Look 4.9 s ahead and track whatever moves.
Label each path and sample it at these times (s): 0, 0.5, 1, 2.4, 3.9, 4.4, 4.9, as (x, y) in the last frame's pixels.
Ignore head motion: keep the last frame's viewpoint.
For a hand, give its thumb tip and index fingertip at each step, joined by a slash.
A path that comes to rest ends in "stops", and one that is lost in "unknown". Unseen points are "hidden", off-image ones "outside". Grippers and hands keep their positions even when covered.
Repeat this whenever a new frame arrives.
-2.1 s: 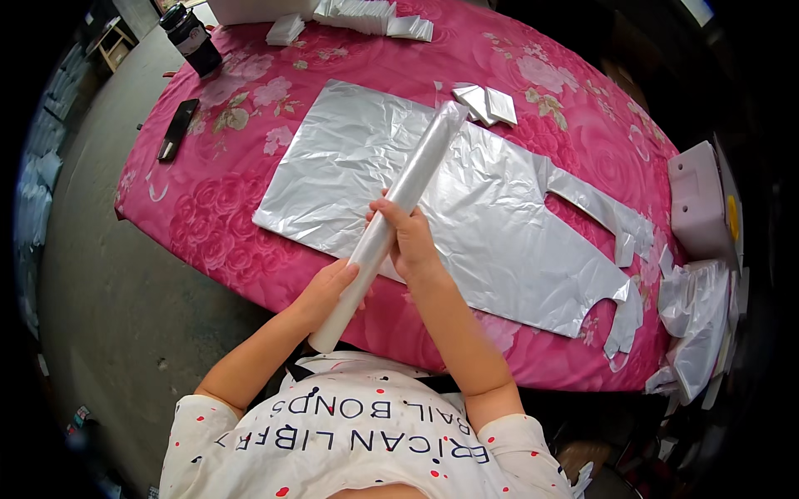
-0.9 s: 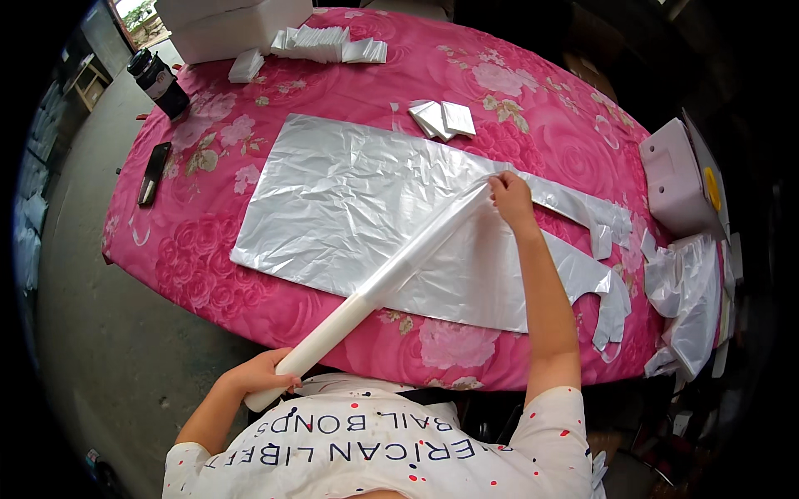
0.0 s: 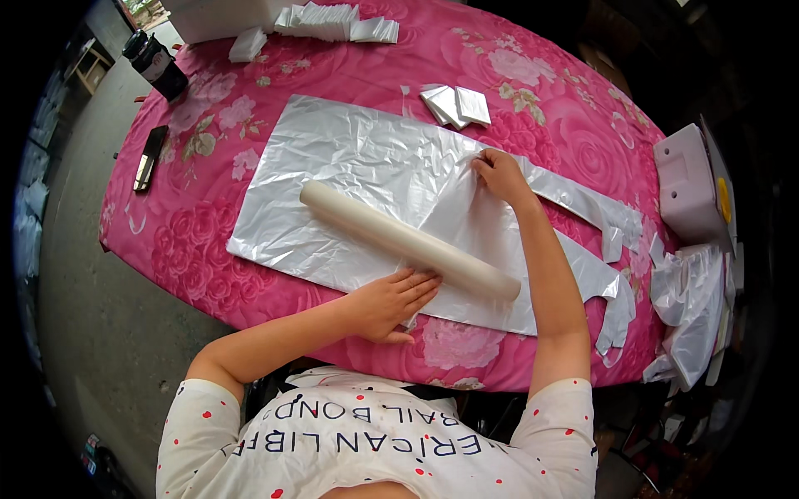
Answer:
white plastic pipe: (409, 240) (427, 244) (430, 271) (447, 177) stops
thin white plastic apron: (444, 225) (442, 222) (425, 233) (418, 274) (425, 227) (419, 289) (418, 237)
left hand: (416, 339)/(437, 289) (417, 351)/(434, 297) (418, 352)/(432, 305) (391, 306)/(421, 271) (409, 268)/(420, 232) (394, 304)/(411, 279) (402, 249)/(387, 211)
right hand: (474, 163)/(475, 166) (458, 277)/(450, 248) (469, 292)/(462, 258) (436, 280)/(424, 267) (443, 255)/(437, 231) (438, 287)/(427, 274) (434, 247)/(436, 258)

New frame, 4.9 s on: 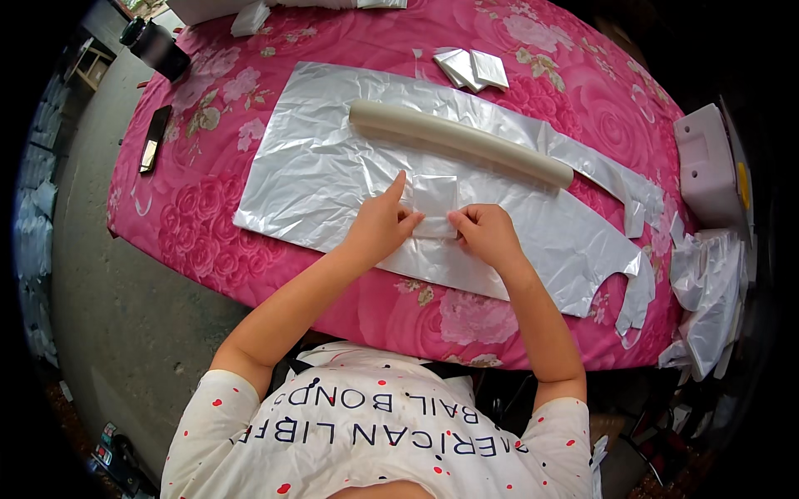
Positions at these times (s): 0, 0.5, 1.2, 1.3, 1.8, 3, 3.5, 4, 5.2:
white plastic pipe: (464, 140) (464, 140) (464, 140) (464, 140) (464, 140) (454, 147) (490, 207) (517, 222) (520, 229)
thin white plastic apron: (434, 206) (448, 211) (448, 209) (438, 206) hidden (506, 75) stops
thin white plastic apron: (424, 166) (424, 166) (424, 166) (424, 166) (424, 166) (424, 166) (424, 166) (424, 166) (482, 197)
left hand: (419, 216)/(402, 177) (456, 245)/(447, 182) (457, 250)/(441, 175) (447, 246)/(430, 178) (323, 326)/(339, 330) (349, 301)/(355, 273) (477, 274)/(490, 215) (511, 293)/(525, 233) (511, 295)/(532, 247)
right hand: (452, 215)/(454, 226) (454, 218)/(455, 229) (468, 232)/(477, 215) (454, 205)/(461, 181) (301, 308)/(306, 263) (518, 175)/(523, 145) (502, 277)/(522, 244) (624, 231)/(641, 220) (629, 278)/(635, 270)

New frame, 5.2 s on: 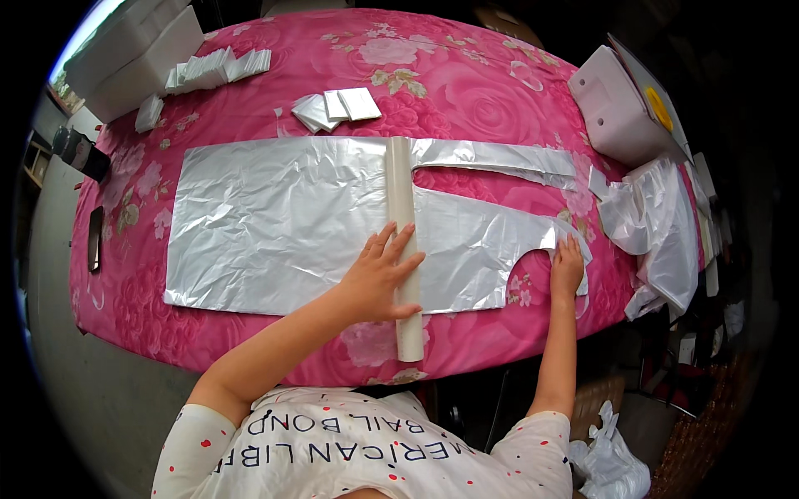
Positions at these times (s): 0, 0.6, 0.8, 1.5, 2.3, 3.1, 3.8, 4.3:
white plastic pipe: (403, 243) (403, 245) (398, 239) (407, 248) (401, 250) (401, 250) (394, 250) (272, 263)
thin white plastic apron: (365, 225) (368, 225) (363, 230) (343, 226) (350, 224) (326, 222) (315, 223) (324, 213)
left hand: (415, 308)/(421, 256) (415, 267)/(424, 259) (342, 275)/(345, 282) (375, 266)/(386, 230) (384, 272)/(385, 230) (393, 266)/(395, 229) (348, 157)/(369, 166) (239, 329)/(238, 288)
right hand: (559, 248)/(563, 238) (436, 286)/(439, 271) (373, 354)/(376, 326) (398, 359)/(425, 352) (465, 149)/(455, 142) (230, 244)/(227, 216) (390, 296)/(386, 255) (286, 335)/(270, 298)

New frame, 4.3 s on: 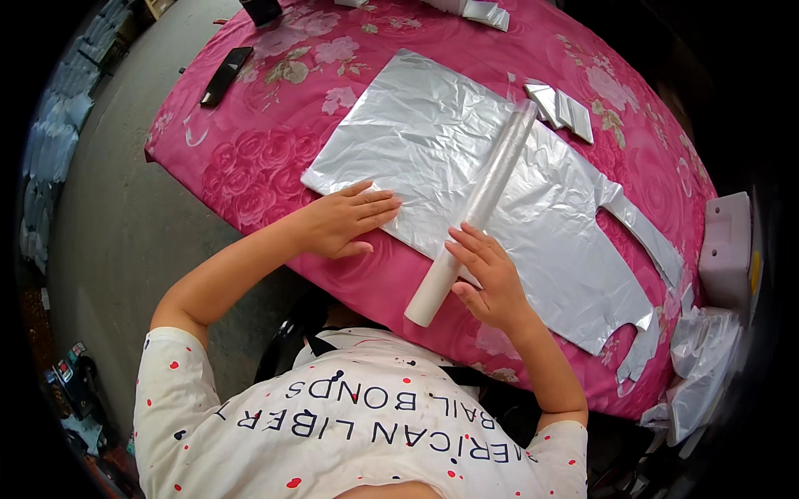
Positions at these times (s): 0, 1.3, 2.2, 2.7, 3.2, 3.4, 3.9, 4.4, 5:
white plastic pipe: (474, 215) (413, 160) (467, 193) (463, 201) (409, 259) (407, 262) (393, 284) (439, 266) (488, 219)
thin white plastic apron: (489, 187) (426, 122) (486, 162) (484, 176) (437, 239) (435, 241) (482, 230) (497, 218) (519, 198)
left hand: (374, 251)/(396, 211) (345, 250)/(399, 251) (417, 303)/(431, 303) (423, 247)/(424, 242) (375, 309)/(369, 306) (374, 315)/(367, 306) (348, 324)/(351, 320) (383, 273)/(392, 242) (446, 321)/(479, 265)
right hand: (447, 288)/(449, 244) (408, 118)/(401, 109) (475, 164)/(465, 150) (434, 199)/(446, 191) (525, 169)/(520, 169) (510, 185)/(507, 195) (560, 183)/(561, 192) (559, 170)/(556, 176) (563, 153)/(564, 147)

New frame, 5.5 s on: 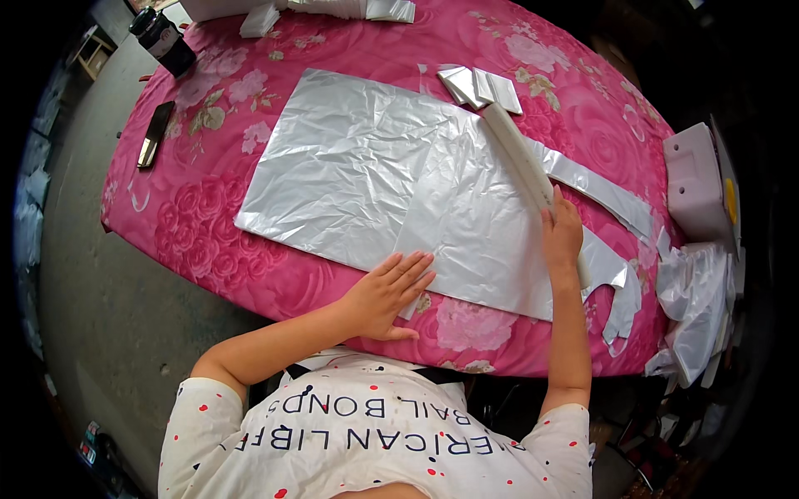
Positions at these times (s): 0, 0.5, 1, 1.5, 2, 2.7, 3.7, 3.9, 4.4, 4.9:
white plastic pipe: (543, 190) (444, 177) (451, 154) stops
thin white plastic apron: (431, 212) (425, 229) (419, 236) (418, 273) (439, 214) (433, 203) (423, 212) (428, 210) (430, 223) (364, 283)
left hand: (420, 335)/(431, 272) (424, 349)/(432, 290) (382, 336)/(392, 321) (390, 288)/(415, 250) (414, 235)/(408, 202) (414, 246)/(427, 211) (416, 218)/(398, 181) (423, 222)/(419, 172) (447, 261)/(432, 190) (327, 343)/(338, 348)
right hand: (545, 211)/(555, 186) (463, 194)/(457, 164) (438, 281)/(413, 261) (436, 264)/(425, 250) (446, 231)/(446, 239) (452, 232)/(439, 209) (443, 220)/(446, 233) (441, 220)/(445, 234) (450, 245)/(466, 236) (340, 246)/(356, 199)

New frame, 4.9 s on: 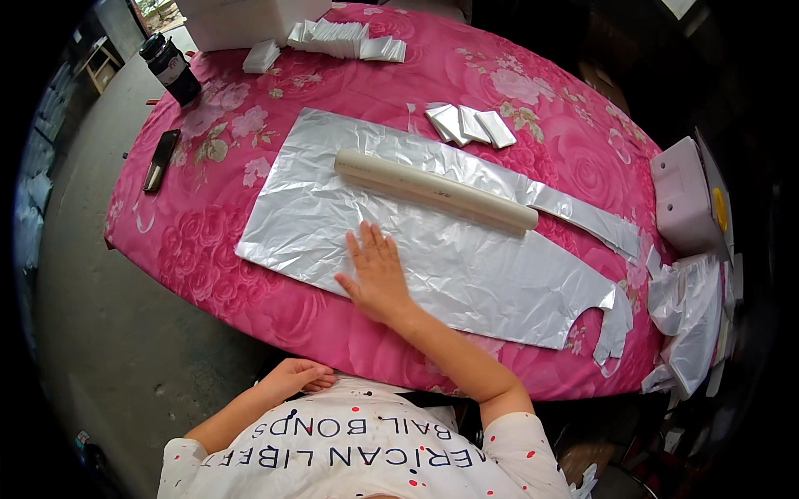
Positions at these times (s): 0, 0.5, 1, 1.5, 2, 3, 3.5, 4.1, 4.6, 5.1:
white plastic pipe: (439, 190) (439, 190) (439, 190) (433, 191) (447, 252) (486, 274) (490, 278) (488, 285) stops
thin white plastic apron: (358, 311) (304, 357) (507, 131) stops
thin white plastic apron: (424, 237) (424, 237) (424, 237) (424, 237) (424, 237) (452, 239) (435, 241) (434, 229) (438, 227) (431, 230)
left hand: (321, 368)/(332, 373) (304, 373)/(299, 368) (421, 123)/(415, 123) (424, 216)/(440, 177) (445, 324)/(452, 271) (487, 350)/(505, 315) (365, 235)/(368, 239) (469, 286)/(485, 254) (475, 297)/(485, 262) unknown
right hand: (336, 275)/(351, 232) (313, 356)/(307, 341) (510, 124)/(512, 124) (479, 193)/(484, 166) (451, 324)/(467, 288) (608, 314)/(612, 316) (466, 353)/(493, 351) (461, 368)/(472, 370) (505, 242)/(503, 272) (626, 220)/(625, 208)

